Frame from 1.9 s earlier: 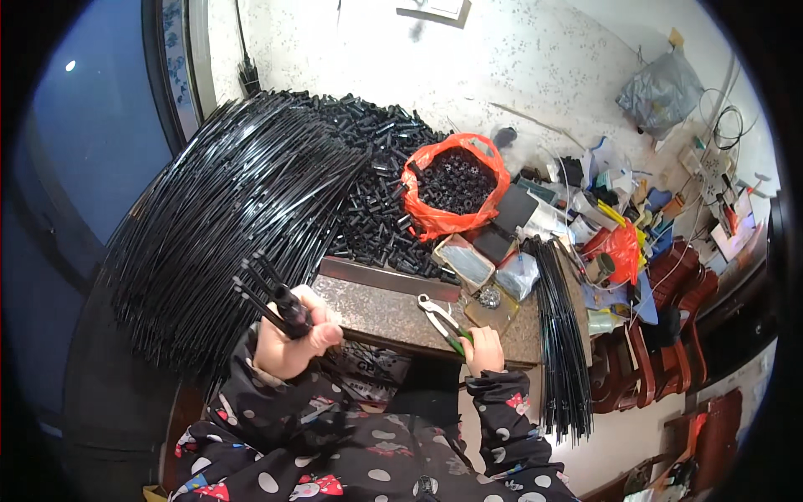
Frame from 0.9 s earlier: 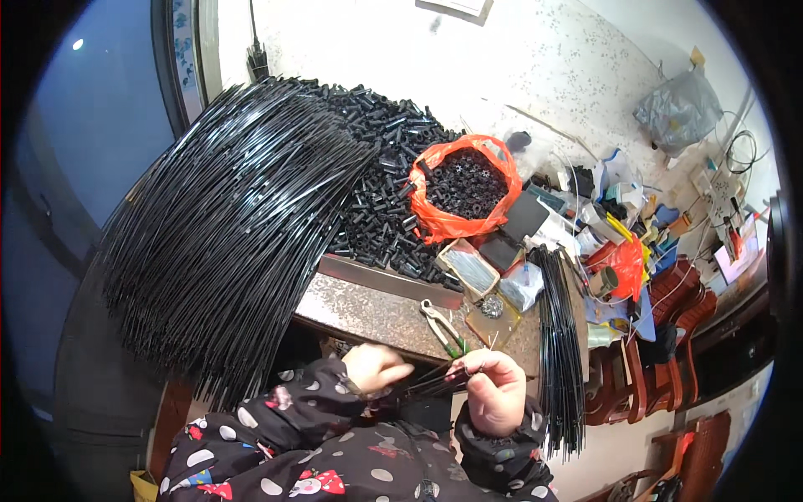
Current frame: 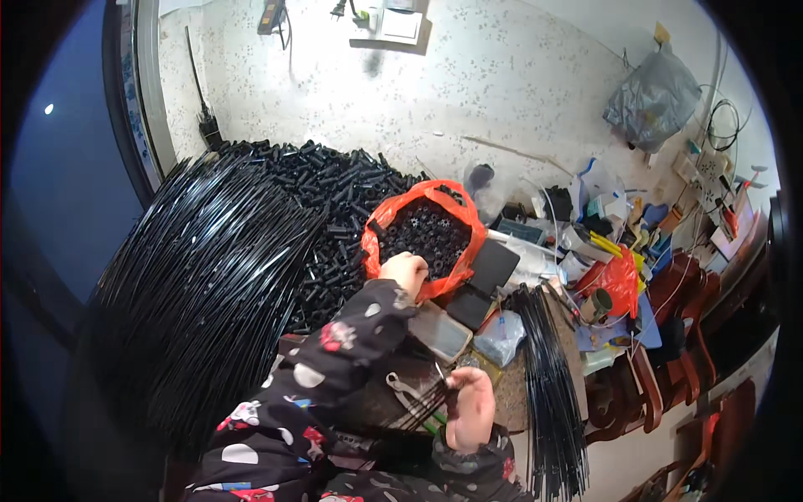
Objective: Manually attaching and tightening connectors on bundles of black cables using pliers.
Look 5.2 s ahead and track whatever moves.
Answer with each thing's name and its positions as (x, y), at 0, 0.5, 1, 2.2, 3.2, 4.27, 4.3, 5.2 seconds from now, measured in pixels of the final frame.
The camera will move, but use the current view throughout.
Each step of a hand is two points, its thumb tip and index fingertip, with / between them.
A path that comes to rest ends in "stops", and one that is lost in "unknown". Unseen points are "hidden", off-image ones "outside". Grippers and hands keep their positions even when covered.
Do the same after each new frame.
black rod bundle with sleeve fitting: (420, 409) (419, 434) outside (332, 500) outside outside outside (238, 483)
green-handled pliers: (414, 402) (414, 402) (414, 402) (414, 402) (414, 402) (414, 402) (414, 402) (370, 470)
round black plastic connector: hidden hidden outside (365, 482) outside (315, 496) (314, 500) hidden
left hand: (425, 272)/(423, 265) (423, 276)/(424, 264) outside/(340, 495) (319, 485)/(308, 483) outside/(302, 501) outside/(331, 496) outside/(332, 497) (232, 458)/(277, 459)
right hand: (457, 384)/(458, 375) (464, 408)/(458, 401) outside (365, 493)/(361, 469) outside outside outside outside

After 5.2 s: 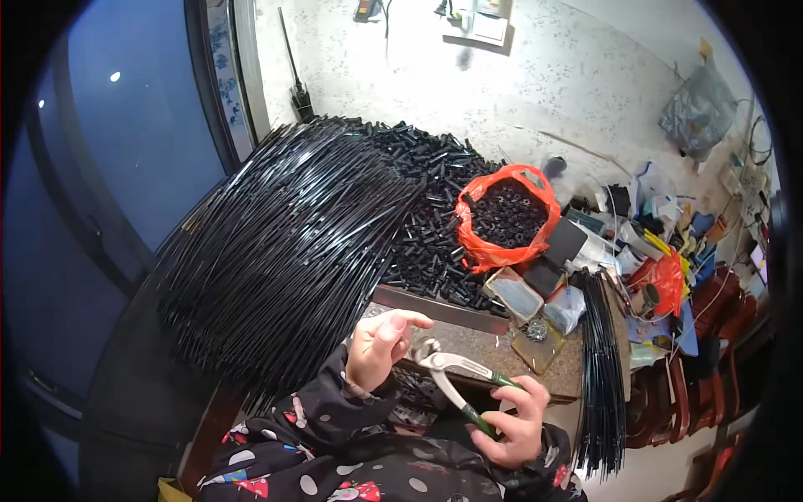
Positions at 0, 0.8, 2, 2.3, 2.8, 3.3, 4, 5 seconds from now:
black rod bundle with sleeve fitting: (386, 351) (349, 368) (388, 361) (413, 359) (445, 331) (450, 325) (445, 376) (392, 360)
green-handled pliers: (464, 380) (449, 383) (437, 403) (452, 398) (509, 334) (521, 318) (536, 344) (445, 400)
round black plastic connector: hidden (354, 351) (392, 348) (416, 345) (443, 321) (451, 318) (452, 366) (395, 348)
left hand: (397, 316)/(427, 325) (382, 353)/(396, 338) (433, 387)/(426, 346) (450, 361)/(443, 347) (478, 334)/(469, 313) (483, 327)/(475, 310) (481, 385)/(478, 341) (431, 373)/(427, 341)
right hand: (480, 431)/(486, 419) (474, 414)/(484, 381) (428, 436)/(418, 410) (444, 430)/(436, 407) (506, 351)/(510, 342) (540, 324)/(538, 312) (468, 373)/(481, 363) (439, 431)/(427, 399)

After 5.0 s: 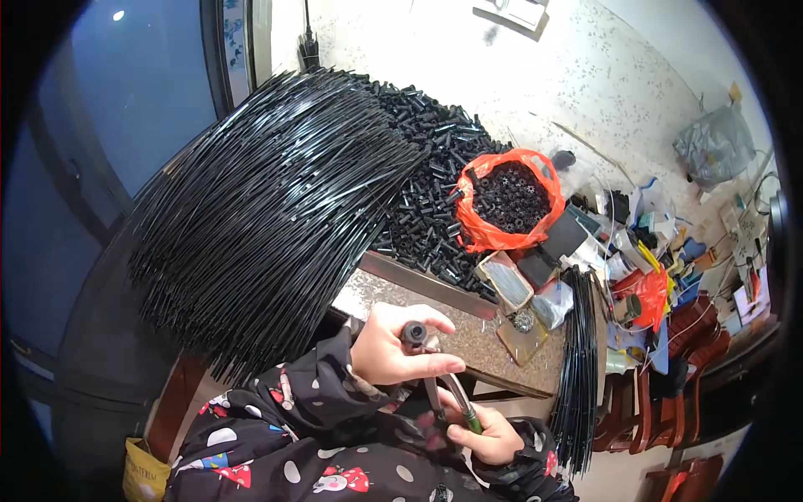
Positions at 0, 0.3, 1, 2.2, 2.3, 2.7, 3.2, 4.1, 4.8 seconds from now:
black rod bundle with sleeve fitting: (409, 346) (414, 344) (404, 337) (472, 339) (570, 364) (597, 346) hidden hidden hidden
green-handled pliers: (447, 389) (458, 390) (452, 385) (470, 337) (470, 337) (470, 337) (470, 337) (470, 337) (455, 332)
round black plastic connector: (414, 333) (419, 332) (409, 324) (361, 222) hidden hidden hidden hidden hidden
bunch of loose thin black rods: hidden hidden hidden hidden hidden hidden hidden (291, 138) outside
left hand: (454, 365)/(453, 328) (454, 348)/(448, 324) (456, 342)/(450, 310) (462, 295)/(455, 170) (555, 312)/(492, 194) (509, 353)/(520, 331) (285, 212)/(277, 185) (246, 159)/(220, 164) (311, 35)/(322, 61)
right hand: (448, 428)/(437, 391) (460, 422)/(455, 409) (437, 414)/(439, 373) (491, 402)/(511, 356) (564, 379)/(579, 353) (600, 367)/(611, 359) (589, 435)/(581, 433) (488, 466)/(475, 476) (466, 364)/(463, 348)

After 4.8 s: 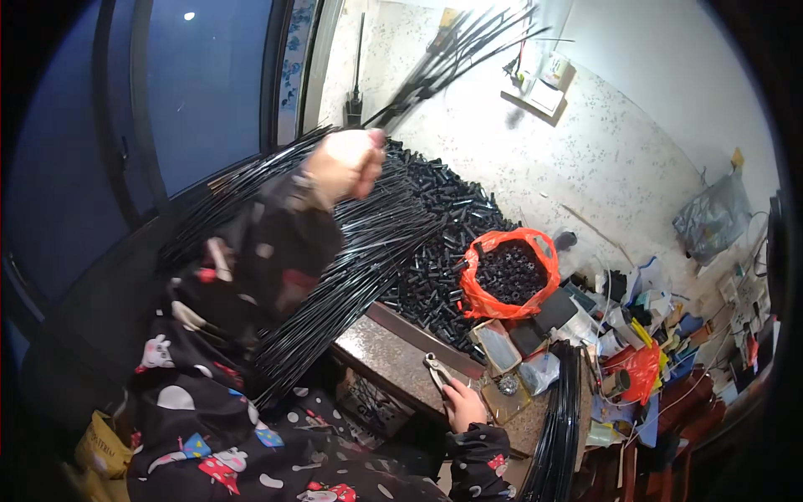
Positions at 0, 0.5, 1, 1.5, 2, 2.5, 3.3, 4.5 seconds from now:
green-handled pliers: (442, 379) (463, 388) (498, 367) stops
bunch of loose thin black rods: (420, 88) (506, 220) (500, 280) (533, 288) (494, 279) (481, 257) (611, 304) (433, 266)
left hand: (377, 133)/(380, 151) (488, 275)/(485, 275) (492, 305)/(499, 313) (451, 250)/(455, 259) (502, 301)/(504, 292) (478, 279)/(486, 287) (458, 289)/(461, 303) (408, 287)/(404, 294)
right hand: (446, 403)/(446, 388) (462, 412)/(466, 397) (463, 365)/(456, 362) (505, 340)/(490, 343) (430, 371)/(441, 356) (455, 323)/(445, 328) (583, 330)/(567, 329) (424, 348)/(414, 340)

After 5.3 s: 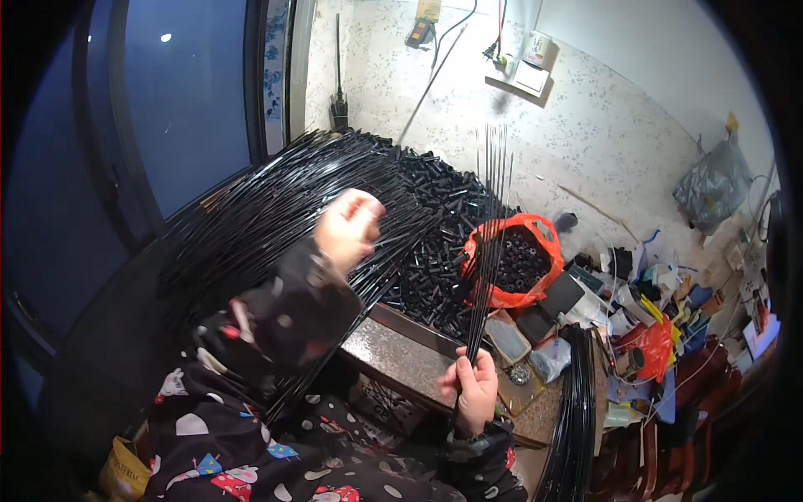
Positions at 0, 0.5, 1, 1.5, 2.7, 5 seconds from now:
bunch of loose thin black rods: (484, 276) (470, 294) (435, 347) (425, 365) (427, 346) (430, 341)
left hand: (378, 204)/(381, 212) (473, 327)/(480, 323) (427, 386)/(437, 377) (406, 386)/(425, 385) (429, 389)/(452, 378) (450, 375)/(462, 366)
right hand: (464, 357)/(462, 351) (420, 402)/(423, 388) (489, 296)/(474, 296) (469, 332)/(451, 337) (438, 368)/(431, 350) (472, 385)/(470, 364)

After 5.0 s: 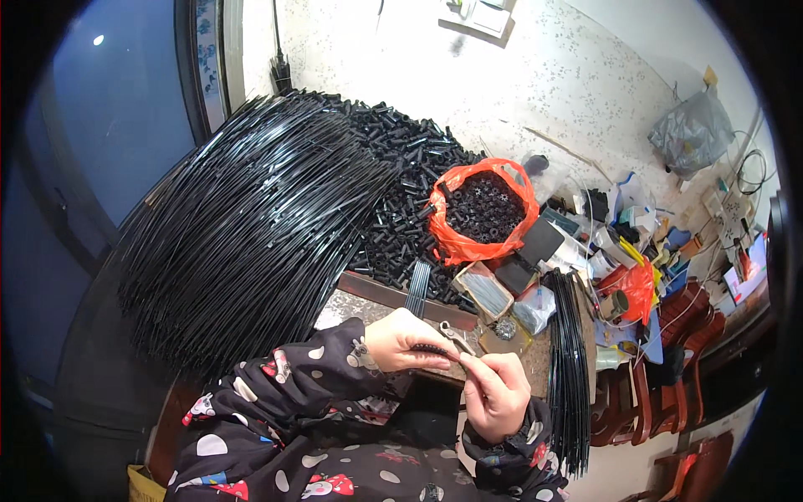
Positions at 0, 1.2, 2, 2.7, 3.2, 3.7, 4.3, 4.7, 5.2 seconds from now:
bunch of loose thin black rods: (414, 329) (406, 343) (395, 323) (389, 342) (391, 340) (391, 341) (391, 345) (385, 351) (378, 364)
thin metal wire: (462, 359) (360, 411) (404, 382) (363, 419) (363, 426) stops
left hand: (445, 369)/(457, 355) (400, 370)/(423, 320) (385, 379)/(400, 330) (384, 373)/(408, 325) (384, 369)/(405, 328) (386, 369)/(406, 326) (388, 373)/(406, 326) (384, 377)/(403, 330) (376, 383)/(398, 340)
right hand: (473, 377)/(468, 355) (416, 424)/(397, 407) (461, 280)/(459, 282) (416, 295)/(412, 285) (438, 263)/(433, 261) (438, 288)/(436, 282) (418, 304)/(412, 293) (407, 313)/(405, 304) (400, 324)/(401, 319)

